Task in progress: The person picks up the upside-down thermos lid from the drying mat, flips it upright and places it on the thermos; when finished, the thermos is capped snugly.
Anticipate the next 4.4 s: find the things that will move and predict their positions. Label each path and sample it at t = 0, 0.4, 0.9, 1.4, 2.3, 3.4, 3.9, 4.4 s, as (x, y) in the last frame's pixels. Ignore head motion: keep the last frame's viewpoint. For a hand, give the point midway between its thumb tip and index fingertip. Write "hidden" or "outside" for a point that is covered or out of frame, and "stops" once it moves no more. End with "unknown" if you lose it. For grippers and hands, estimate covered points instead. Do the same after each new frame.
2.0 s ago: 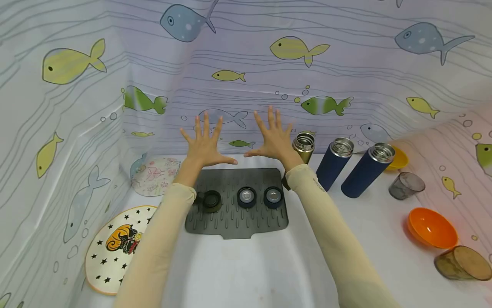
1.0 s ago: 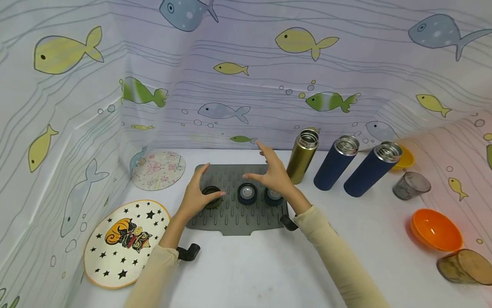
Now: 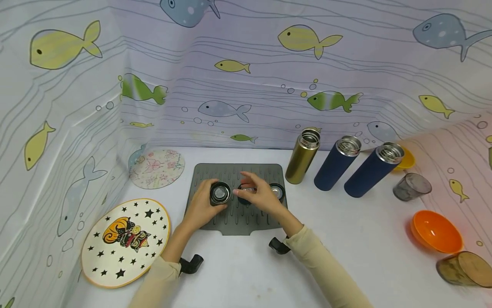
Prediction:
gold thermos lid: (220, 193) (230, 194) (239, 193) (244, 192) (260, 157) (312, 135) stops
left hand: (218, 194) (229, 194) (236, 194) (238, 190) (261, 157) (311, 135) stops
right hand: (232, 182) (233, 189) (241, 192) (245, 196) (287, 168) (299, 150) stops

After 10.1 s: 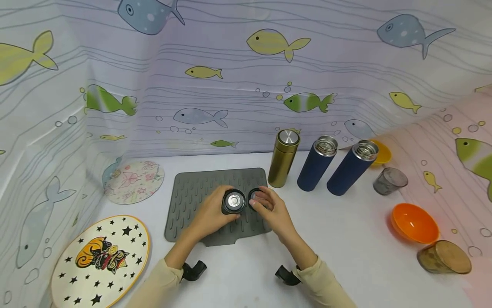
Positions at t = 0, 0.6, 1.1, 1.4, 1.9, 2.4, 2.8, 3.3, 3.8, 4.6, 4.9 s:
navy lid with dark top: (234, 202) (242, 209) (245, 208) (243, 211) (249, 202) (280, 163) (302, 157) (321, 164) (319, 165) stops
navy thermos bottle: (317, 164) (317, 164) (317, 164) (317, 164) (317, 164) (317, 164) (315, 178) (308, 189) stops
left hand: (232, 203) (242, 208) (238, 203) (242, 210) (250, 204) (282, 165) (305, 157) (321, 163) (317, 163) stops
right hand: (251, 195) (248, 204) (245, 212) (244, 219) (271, 196) (317, 153) (312, 165) (305, 179) (307, 178) (303, 181) (303, 182)

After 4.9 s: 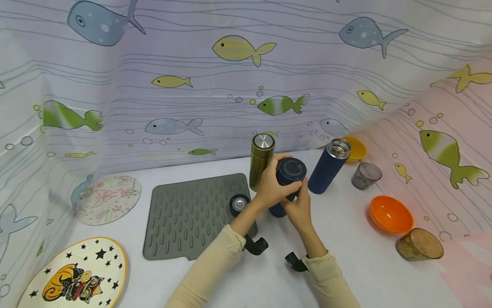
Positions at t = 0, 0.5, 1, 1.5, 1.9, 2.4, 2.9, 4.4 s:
navy lid with dark top: (291, 170) (291, 171) (290, 171) (290, 171) (290, 171) (299, 159) (298, 140) (298, 139)
navy thermos bottle: (284, 193) (284, 193) (284, 193) (284, 193) (283, 194) (292, 180) (291, 163) (291, 161)
left hand: (292, 168) (290, 168) (287, 166) (290, 169) (294, 170) (277, 177) (228, 200) (232, 207)
right hand: (281, 185) (280, 186) (279, 185) (279, 187) (279, 186) (286, 171) (287, 152) (243, 213)

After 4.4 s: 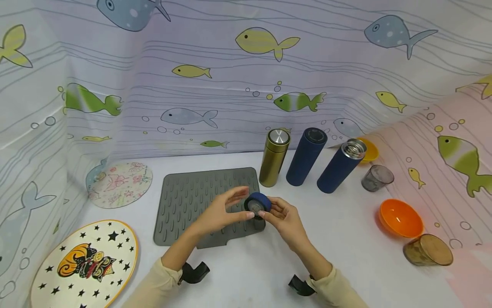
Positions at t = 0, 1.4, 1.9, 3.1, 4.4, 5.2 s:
navy lid with silver top: (258, 204) (273, 176) (291, 156) (302, 174) stops
navy thermos bottle: (340, 167) (340, 167) (336, 174) (295, 197) stops
left hand: (245, 201) (275, 179) (293, 158) (303, 174) (301, 171) (303, 169)
right hand: (256, 208) (341, 161) (333, 160) (295, 185) stops

